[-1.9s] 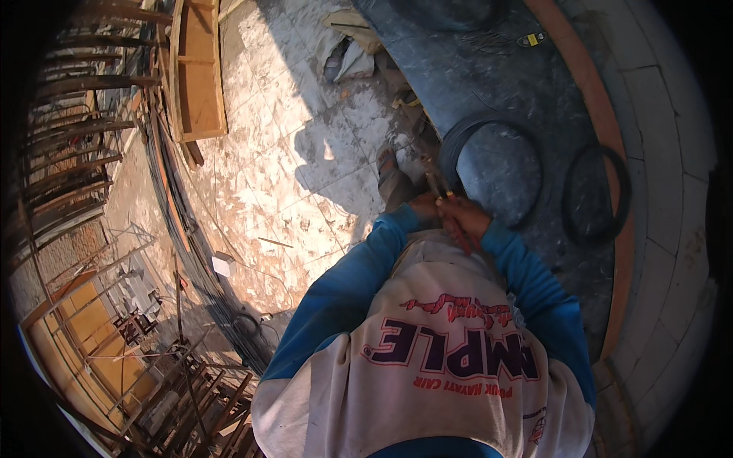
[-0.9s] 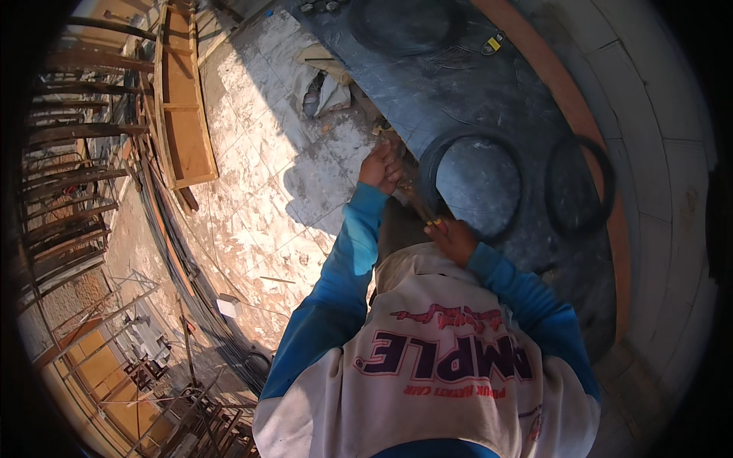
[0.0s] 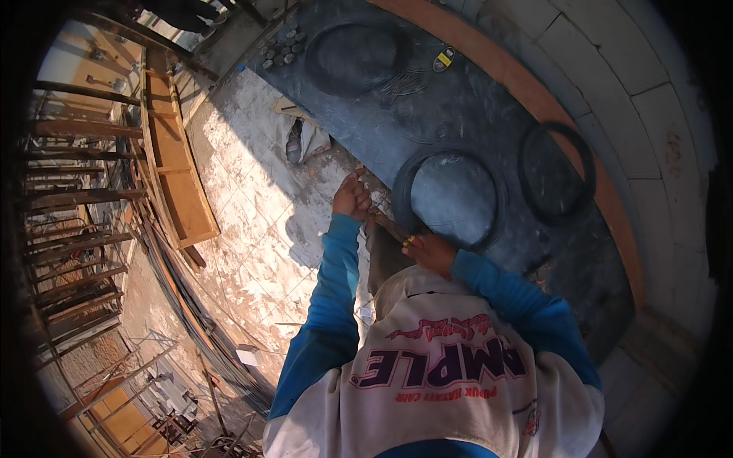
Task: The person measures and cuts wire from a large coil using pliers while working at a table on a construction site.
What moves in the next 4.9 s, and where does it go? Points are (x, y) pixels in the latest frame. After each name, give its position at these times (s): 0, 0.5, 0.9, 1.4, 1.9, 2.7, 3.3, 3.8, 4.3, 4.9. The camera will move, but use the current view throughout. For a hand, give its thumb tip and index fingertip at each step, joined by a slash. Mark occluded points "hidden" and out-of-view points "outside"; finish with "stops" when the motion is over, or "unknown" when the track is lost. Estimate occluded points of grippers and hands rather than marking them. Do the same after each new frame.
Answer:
red-handled pliers: (403, 237) (436, 242) (473, 265) (483, 264) (489, 235) (490, 229) (492, 229) (499, 229) (490, 230) (492, 230)
left hand: (352, 167)/(360, 164) (317, 173)/(326, 167) (337, 189)/(322, 181) (436, 173)/(432, 159) (454, 224)/(457, 219) (441, 229)/(444, 225) stops
right hand: (404, 248)/(415, 254) (437, 260)/(443, 265) (482, 282)/(479, 283) (489, 275)/(482, 276) (491, 244)/(483, 234) (491, 238)/(482, 231) (492, 235)/(482, 234) (501, 234)/(487, 226) (493, 231)/(475, 229) (492, 229)/(474, 233)

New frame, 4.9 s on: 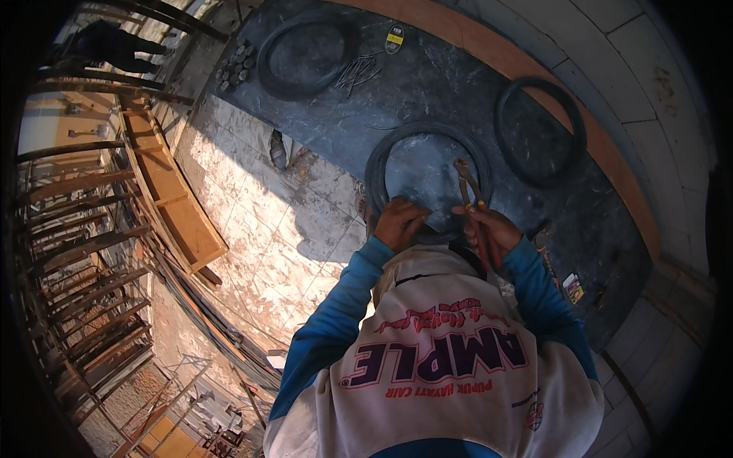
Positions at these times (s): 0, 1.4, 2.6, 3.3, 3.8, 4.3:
red-handled pliers: (474, 207) (445, 208) (502, 216) (519, 223) (440, 185) (415, 170)
left hand: (423, 219)/(426, 213) (410, 134)/(418, 132) (394, 156)/(383, 134) (403, 146)/(392, 124) (396, 70)/(405, 72) (393, 73)/(400, 74)
right hand: (473, 207)/(457, 213) (440, 219)/(447, 231) (496, 223)/(494, 223) (513, 224)/(520, 219) (432, 189)/(429, 186) (410, 170)/(411, 161)

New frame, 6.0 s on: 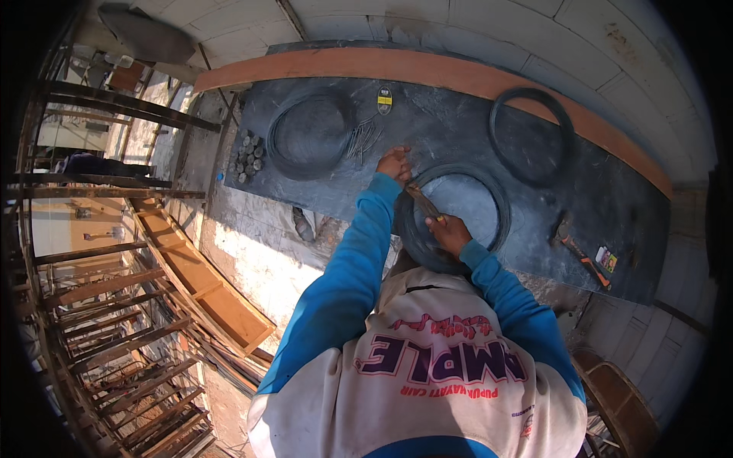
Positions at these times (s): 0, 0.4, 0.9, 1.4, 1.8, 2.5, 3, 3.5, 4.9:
left hand: (402, 146)/(407, 148) (402, 137)/(408, 139) (401, 138)/(407, 140) (397, 138)/(404, 138) (397, 136)/(404, 136) (397, 134)/(403, 134) (401, 139)/(407, 140) (401, 134)/(407, 136) (393, 137)/(398, 138)

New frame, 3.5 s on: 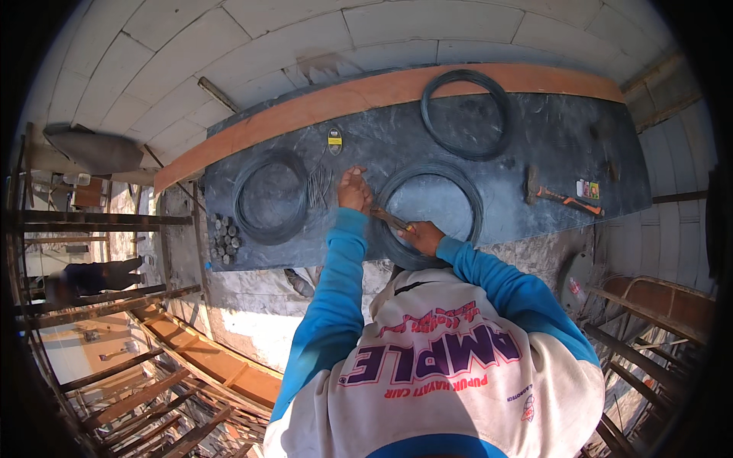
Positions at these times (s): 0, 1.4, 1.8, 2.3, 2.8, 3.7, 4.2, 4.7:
red-handled pliers: (399, 224) (400, 224) (405, 228) (425, 216) (442, 215) (502, 192) (513, 202) (513, 202)
left hand: (349, 169)/(355, 168) (343, 175)/(348, 173) (352, 170)/(358, 169) (302, 176)/(308, 173) (361, 207)/(347, 194) (384, 197)/(364, 178) (452, 203)/(436, 172) (470, 217)/(463, 185)
right hand: (399, 230)/(411, 238) (400, 237)/(410, 242) (404, 229)/(414, 237) (420, 228)/(425, 238) (439, 218)/(433, 209) (487, 198)/(493, 188) (468, 220)/(486, 218) (448, 229)/(483, 224)

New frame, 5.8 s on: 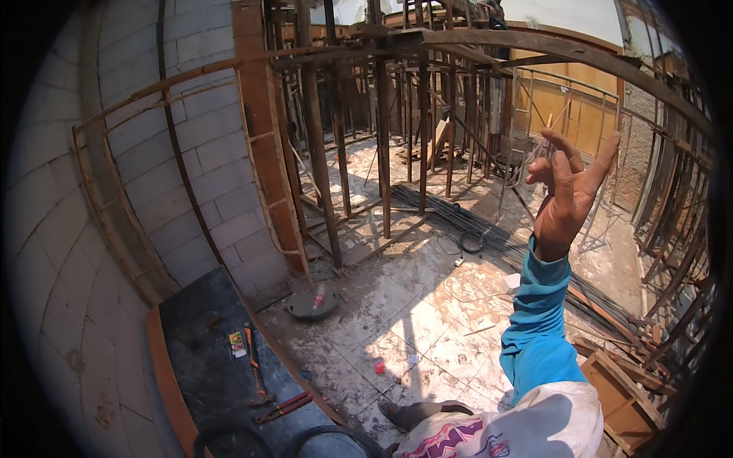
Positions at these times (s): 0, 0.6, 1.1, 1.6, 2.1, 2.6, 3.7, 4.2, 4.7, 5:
large coil of dark wire: outside outside outside outside outside outside (337, 455) (335, 452) (326, 451) (302, 451)
left hand: (321, 432)/(298, 440) (314, 448)/(294, 457) outside outside outside outside outside outside (296, 450)/(267, 433) outside/(258, 451)
right hand: (563, 156)/(610, 133) (660, 273)/(671, 238) (542, 262)/(557, 218) (329, 440)/(314, 412) (324, 438)/(306, 418) (327, 416)/(332, 406) (335, 419)/(349, 420) (328, 417)/(344, 417) (329, 426)/(336, 424) (313, 431)/(317, 425)

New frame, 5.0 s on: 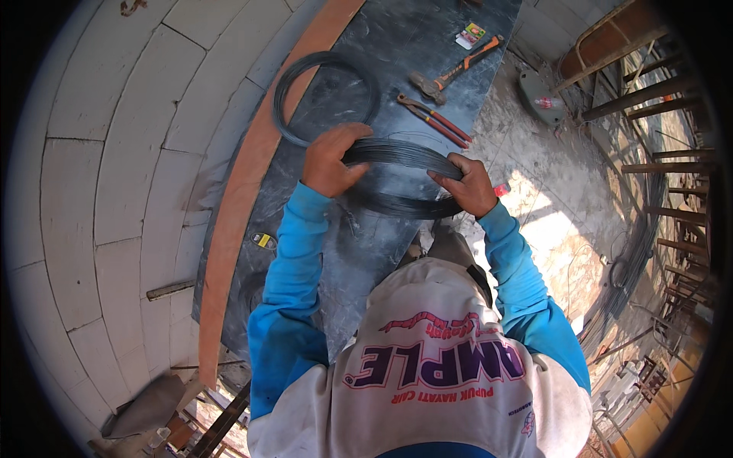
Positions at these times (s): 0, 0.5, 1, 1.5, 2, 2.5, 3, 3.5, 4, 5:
large coil of dark wire: (401, 177) (391, 183) (392, 179) (400, 170) (409, 162) (410, 166) (405, 176) (403, 181) (397, 189) (378, 203)
left hand: (368, 165)/(368, 126) (377, 174)/(376, 129) (312, 149)/(308, 139) (248, 139)/(249, 140) (243, 156)/(240, 147) (368, 135)/(371, 132) (376, 114)/(377, 130) (352, 140)/(360, 147) (333, 159)/(344, 167) (466, 282)/(476, 275)
right hand: (434, 176)/(443, 176) (420, 173)/(429, 169) (423, 167)/(439, 161) (446, 140)/(448, 146) (461, 128)/(456, 144) (463, 133)/(458, 150) (448, 157)/(453, 173) (445, 151)/(446, 170) (428, 180)/(427, 174) (394, 207)/(406, 210)

